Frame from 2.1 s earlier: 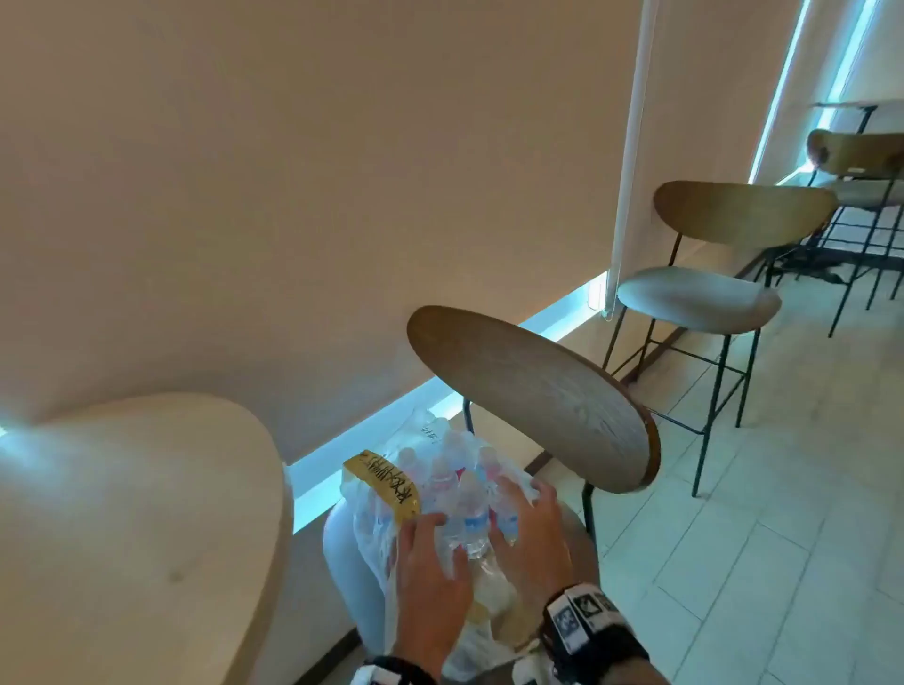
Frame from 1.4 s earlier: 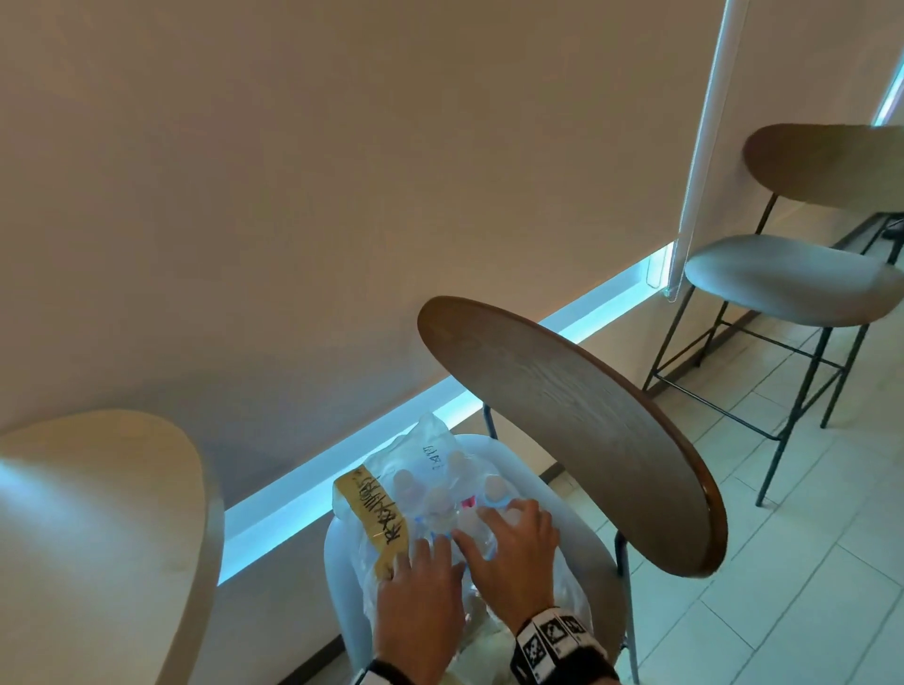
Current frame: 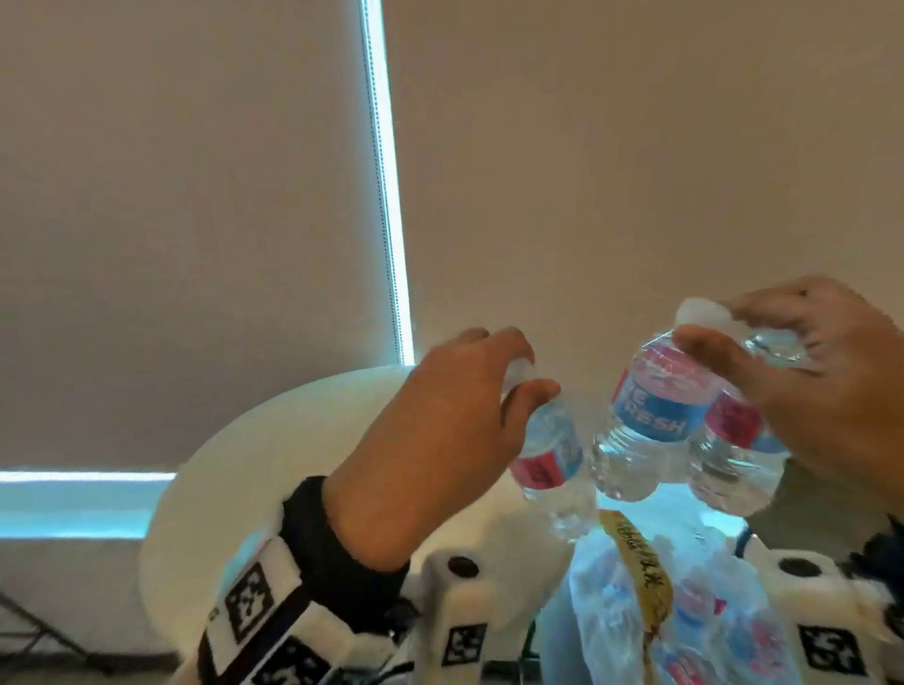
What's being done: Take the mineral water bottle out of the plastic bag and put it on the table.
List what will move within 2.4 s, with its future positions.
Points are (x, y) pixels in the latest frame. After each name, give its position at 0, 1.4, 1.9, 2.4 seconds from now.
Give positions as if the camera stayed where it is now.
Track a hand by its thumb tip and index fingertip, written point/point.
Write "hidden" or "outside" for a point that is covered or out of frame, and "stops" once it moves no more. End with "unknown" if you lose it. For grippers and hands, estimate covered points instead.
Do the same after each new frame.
water bottle with pink and blue label: (548, 455) (155, 445) (109, 443) hidden
water bottle with pink and blue label: (746, 424) (291, 448) stops
water bottle with pink and blue label: (655, 405) (243, 482) (238, 512) (238, 512)
left hand: (559, 373)/(540, 363) (186, 377)/(194, 361) (121, 388)/(128, 342) outside
right hand: (679, 342)/(677, 312) (155, 437)/(195, 405) (175, 426)/(195, 375) (748, 593)/(752, 582)

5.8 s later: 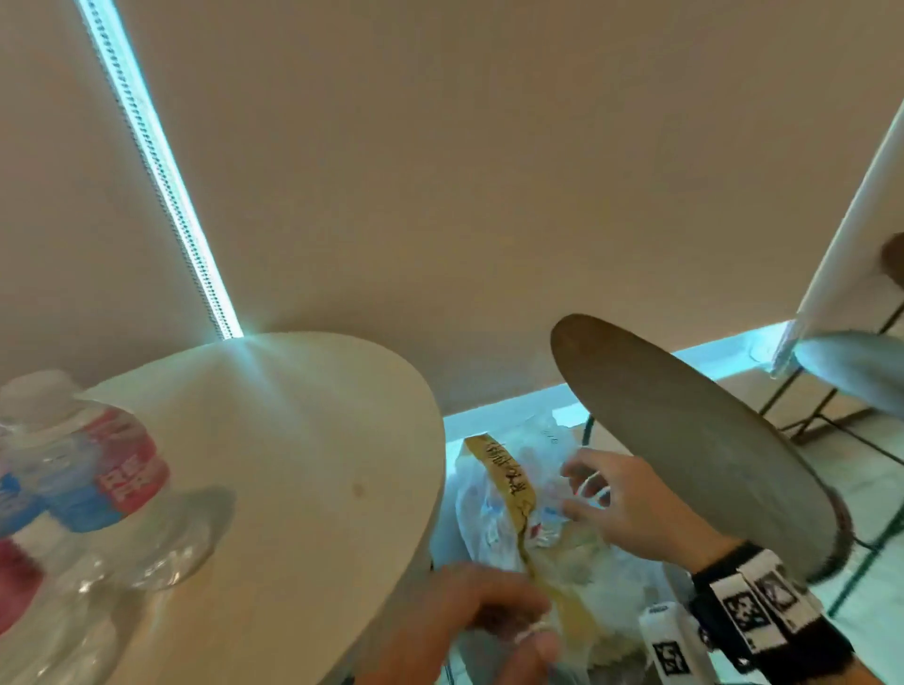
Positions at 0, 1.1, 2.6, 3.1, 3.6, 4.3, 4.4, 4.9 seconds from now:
water bottle with pink and blue label: hidden hidden (69, 582) (84, 545) stops
water bottle with pink and blue label: hidden (560, 510) (225, 463) (209, 459) stops
left hand: outside (529, 588)/(535, 544) (162, 523)/outside (161, 616)/outside (615, 563)/(608, 549) (565, 493)/(527, 466) (560, 483)/(524, 463) (569, 484)/(539, 460)
right hand: (551, 510)/(559, 486) (545, 518)/(563, 488) (187, 484)/(180, 385) (184, 485)/(210, 368) (578, 507)/(577, 505) (558, 478)/(569, 477) (552, 480)/(562, 480) (562, 492)/(585, 489)

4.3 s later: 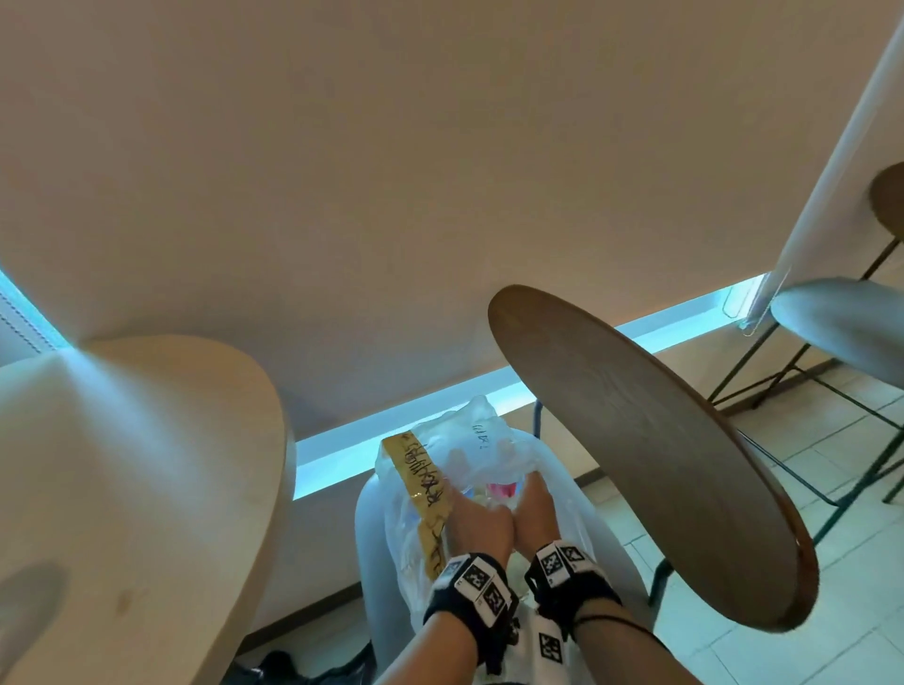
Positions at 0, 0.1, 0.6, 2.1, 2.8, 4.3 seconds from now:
right hand: (489, 485)/(503, 483) (485, 487)/(497, 485) (491, 506)/(521, 497) outside outside (428, 529)/(413, 491)

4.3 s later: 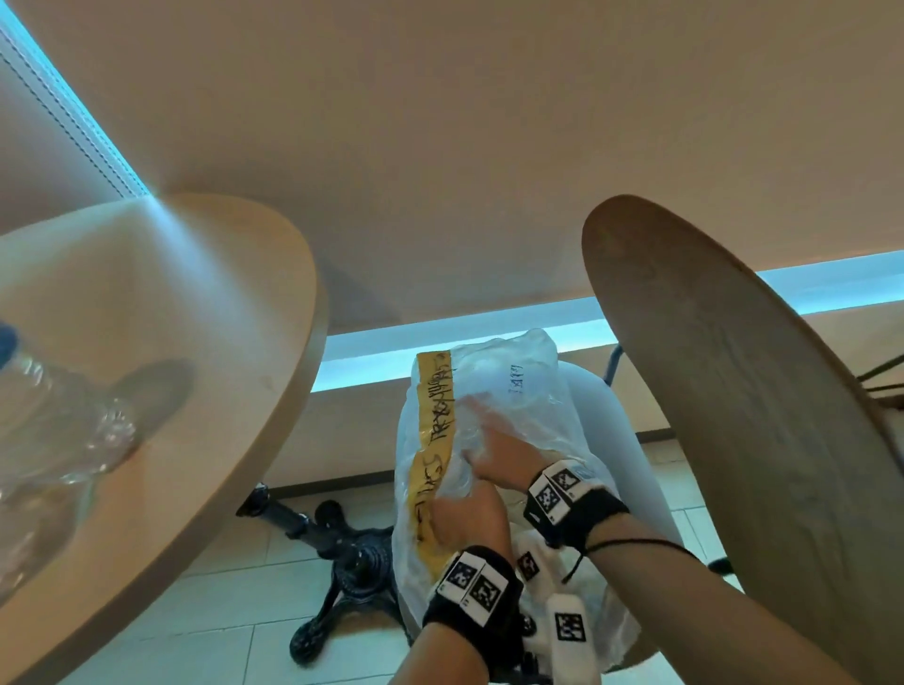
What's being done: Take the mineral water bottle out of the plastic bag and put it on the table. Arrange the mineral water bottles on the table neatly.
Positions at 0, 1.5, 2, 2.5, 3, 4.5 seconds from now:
water bottle with pink and blue label: hidden hidden hidden hidden outside (23, 146)

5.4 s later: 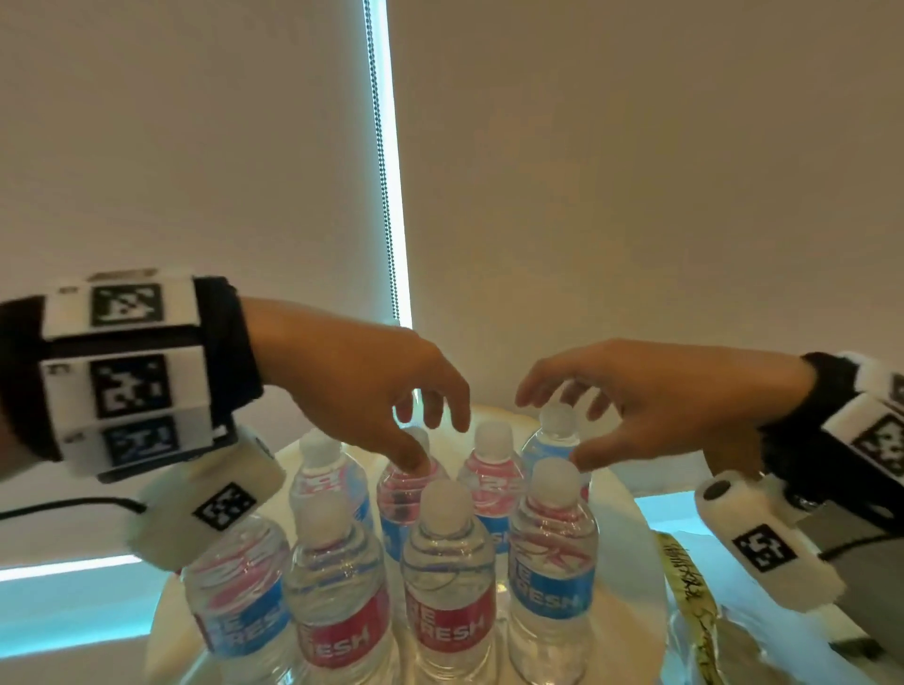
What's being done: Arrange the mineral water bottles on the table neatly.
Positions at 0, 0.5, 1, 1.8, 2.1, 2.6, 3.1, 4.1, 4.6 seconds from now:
water bottle with pink and blue label: (195, 503) (195, 503) (195, 503) (195, 503) (195, 503) (195, 503) (195, 503) (239, 460) (336, 398)
water bottle with pink and blue label: (329, 483) (329, 483) (329, 483) (329, 483) (329, 483) (329, 483) (329, 483) (339, 460) (393, 397)
water bottle with pink and blue label: (493, 491) (489, 498) (470, 384) (437, 366) (438, 364) (435, 371) stops
water bottle with pink and blue label: (554, 449) (556, 457) (526, 384) (474, 365) stops
left hand: (445, 464)/(482, 425) (499, 457)/(531, 436) (470, 334)/(482, 325) (437, 329)/(441, 317) (441, 334)/(447, 312) (377, 311)/(382, 282) (228, 359)/(256, 339) (253, 464)/(274, 409) (348, 384)/(352, 341)
right hand: (557, 469)/(508, 409) (552, 482)/(517, 432) (522, 370)/(505, 333) (468, 352)/(457, 329) (470, 351)/(455, 324) (469, 334)/(463, 296) (349, 384)/(312, 347) (331, 426)/(291, 426) (390, 361)/(375, 350)

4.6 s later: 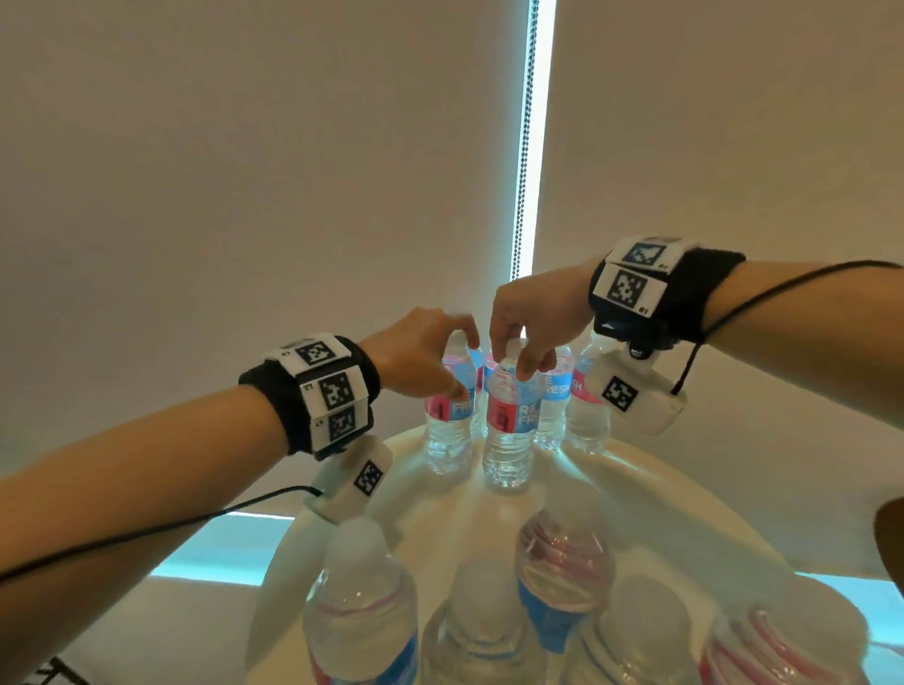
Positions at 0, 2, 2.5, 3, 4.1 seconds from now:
water bottle with pink and blue label: (449, 405) hidden (468, 414) stops
water bottle with pink and blue label: (562, 572) (562, 572) (567, 507) (562, 399) (565, 411)
water bottle with pink and blue label: (784, 643) (784, 643) (736, 606) (629, 418) (607, 416)
right hand: (515, 373)/(496, 357) outside/(740, 534) (766, 627)/(705, 474) (628, 413)/(617, 343) (598, 416)/(597, 352)

